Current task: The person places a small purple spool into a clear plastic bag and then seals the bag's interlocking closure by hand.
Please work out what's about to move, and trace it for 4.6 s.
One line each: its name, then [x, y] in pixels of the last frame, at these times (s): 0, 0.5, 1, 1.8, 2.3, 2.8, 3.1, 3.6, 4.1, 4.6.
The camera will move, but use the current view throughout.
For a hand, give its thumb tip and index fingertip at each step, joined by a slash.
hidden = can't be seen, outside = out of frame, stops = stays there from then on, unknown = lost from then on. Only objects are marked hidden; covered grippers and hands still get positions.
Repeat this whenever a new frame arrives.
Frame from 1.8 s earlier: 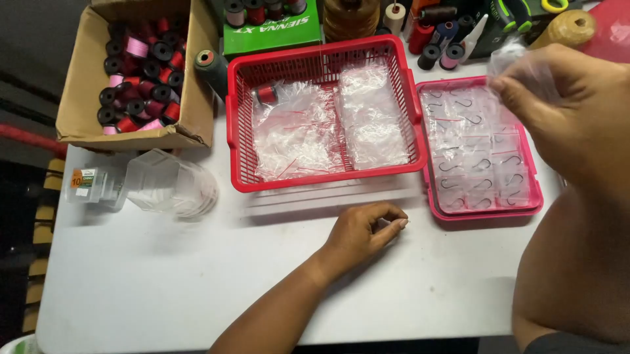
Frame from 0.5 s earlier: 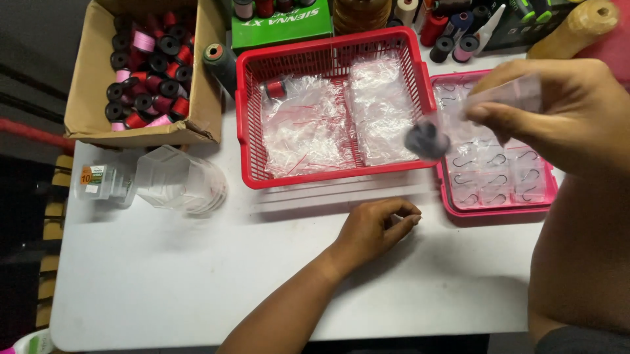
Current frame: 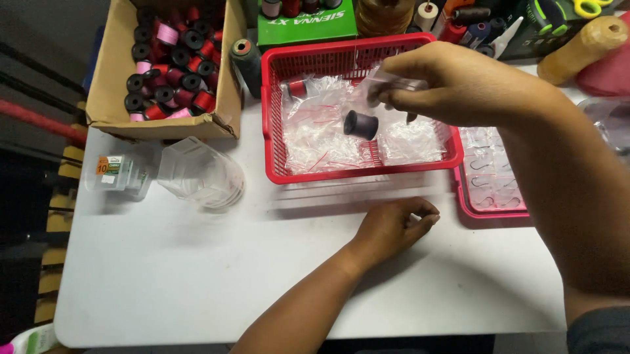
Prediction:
dark purple spool in a clear bag: [361, 123] [322, 77] [311, 87] [319, 63] [320, 78] [321, 84] [309, 82] [310, 81] [310, 83] [323, 84]
left hand: [435, 219]/[433, 220] [433, 221]/[434, 221] [431, 219]/[435, 215] [433, 218]/[434, 215] [432, 222]/[435, 212] [359, 175]/[351, 183] [299, 106]/[295, 104] [298, 115]/[292, 119] [295, 113]/[292, 109] [296, 115]/[291, 121]
right hand: [386, 99]/[369, 106] [340, 41]/[333, 57] [324, 85]/[307, 67] [343, 58]/[345, 64] [329, 104]/[317, 92] [334, 84]/[335, 73] [330, 80]/[327, 79] [332, 72]/[322, 64] [324, 84]/[318, 80] [319, 56]/[319, 44]

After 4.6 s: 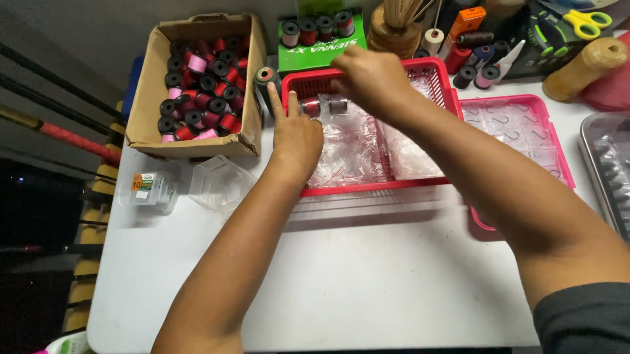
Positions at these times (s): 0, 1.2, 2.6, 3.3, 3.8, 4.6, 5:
pink-purple thread spool: [197, 64] [197, 64] [197, 64] [217, 41] [378, 232] [412, 236] [412, 236]
left hand: [313, 134]/[308, 139] [334, 125]/[340, 103] [199, 64]/[191, 53] [232, 54]/[210, 22] [391, 252]/[385, 228] [418, 317]/[394, 267] [405, 323]/[389, 279]
right hand: [334, 80]/[334, 70] [473, 170]/[466, 168] [483, 326]/[509, 285] [474, 323]/[499, 296] [487, 326]/[508, 301] [436, 302]/[450, 278] [443, 321]/[453, 279]

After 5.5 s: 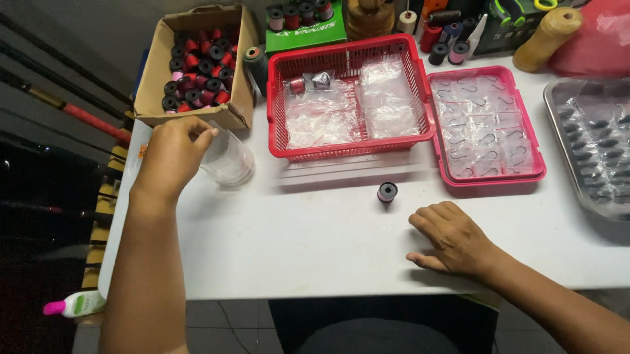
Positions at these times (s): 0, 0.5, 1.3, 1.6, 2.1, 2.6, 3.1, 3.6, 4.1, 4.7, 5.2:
left hand: [215, 135]/[215, 135] [222, 155]/[234, 152] [211, 122]/[208, 113] [162, 118]/[165, 109] [135, 122]/[139, 117] [165, 92]/[171, 90] [180, 91]/[185, 89] [181, 79]/[186, 80] [273, 57]/[271, 54] [386, 107]/[389, 97] [390, 91]/[391, 93]
right hand: [407, 257]/[411, 222] [409, 249]/[410, 222] [413, 257]/[418, 223] [410, 250]/[419, 226] [410, 257]/[416, 222] [411, 251]/[417, 225] [409, 250]/[418, 225] [413, 247]/[416, 218] [413, 241]/[419, 215] [414, 233]/[424, 215] [415, 230]/[426, 217]

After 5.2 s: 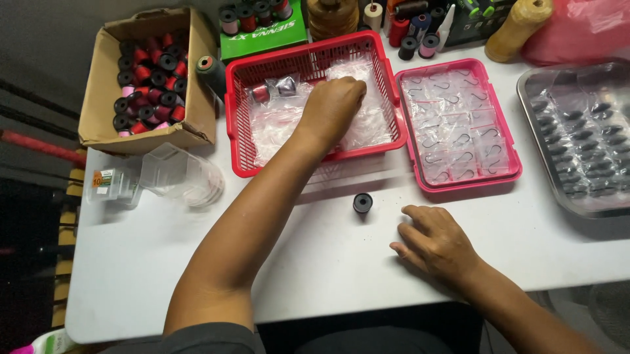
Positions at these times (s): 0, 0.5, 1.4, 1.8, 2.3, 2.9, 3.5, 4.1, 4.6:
clear zip plastic bag: [354, 98] [354, 123] [362, 148] [353, 151] [356, 164] [347, 171] [379, 174] [361, 167] [367, 172]
left hand: [357, 96]/[358, 98] [346, 114]/[355, 98] [310, 146]/[317, 137] [315, 146]/[321, 144] [327, 152]/[317, 151] [315, 161]/[316, 158] [386, 228]/[355, 166] [339, 170]/[339, 170] [328, 168]/[332, 171]
right hand: [390, 245]/[402, 229] [413, 217]/[416, 192] [465, 112]/[394, 134] [388, 149]/[384, 127] [391, 148]/[388, 136] [378, 156]/[379, 151] [405, 139]/[402, 169] [421, 166]/[411, 144] [394, 177]/[373, 183]

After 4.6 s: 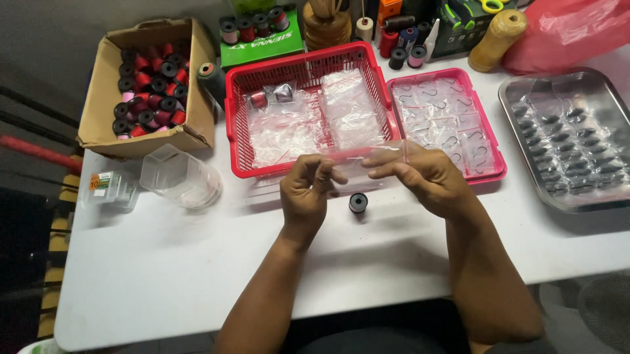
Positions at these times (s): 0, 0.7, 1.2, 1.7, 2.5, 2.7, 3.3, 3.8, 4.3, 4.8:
clear zip plastic bag: [366, 166] [380, 133] [383, 135] [400, 123] [426, 88] [422, 102] [413, 115] [399, 133] [364, 153] [361, 152]
left hand: [329, 164]/[333, 167] [305, 157]/[306, 145] [302, 158]/[304, 145] [304, 156]/[307, 148] [307, 156]/[310, 148] [308, 155]/[311, 148] [310, 155]/[312, 148] [324, 165]/[317, 147] [321, 160]/[322, 158] [369, 184]/[326, 141]
right hand: [393, 169]/[372, 177] [385, 166]/[381, 125] [413, 150]/[390, 132] [458, 140]/[395, 125] [419, 130]/[418, 108] [445, 125]/[425, 112] [442, 126]/[418, 112] [414, 135]/[391, 136] [394, 161]/[382, 168] [378, 162]/[366, 159]

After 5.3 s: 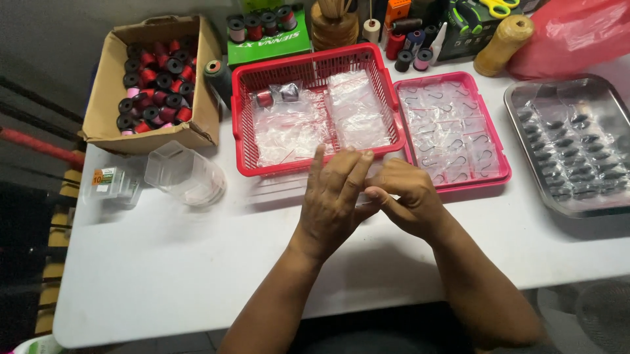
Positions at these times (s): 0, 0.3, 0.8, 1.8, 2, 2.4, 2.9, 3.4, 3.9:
pink-purple thread spool: [363, 205] [363, 205] [363, 205] [389, 147] [377, 164] [379, 187] [368, 189] [357, 178] [356, 182]
clear zip plastic bag: [374, 173] [366, 176] [310, 168] [334, 212] [336, 211] [339, 212] [336, 212] [341, 208] [344, 214]
left hand: [388, 194]/[371, 154] [384, 192]/[360, 148] [308, 156]/[304, 125] [328, 167]/[371, 191] [333, 173]/[371, 194] [355, 183]/[378, 200] [353, 177]/[377, 192] [344, 162]/[373, 185] [347, 162]/[378, 180]
right hand: [366, 190]/[364, 199] [376, 181]/[359, 181] [363, 206]/[354, 177] [393, 164]/[390, 143] [384, 179]/[377, 161] [388, 200]/[376, 178] [375, 197]/[367, 181] [365, 186]/[361, 168] [364, 183]/[361, 179]

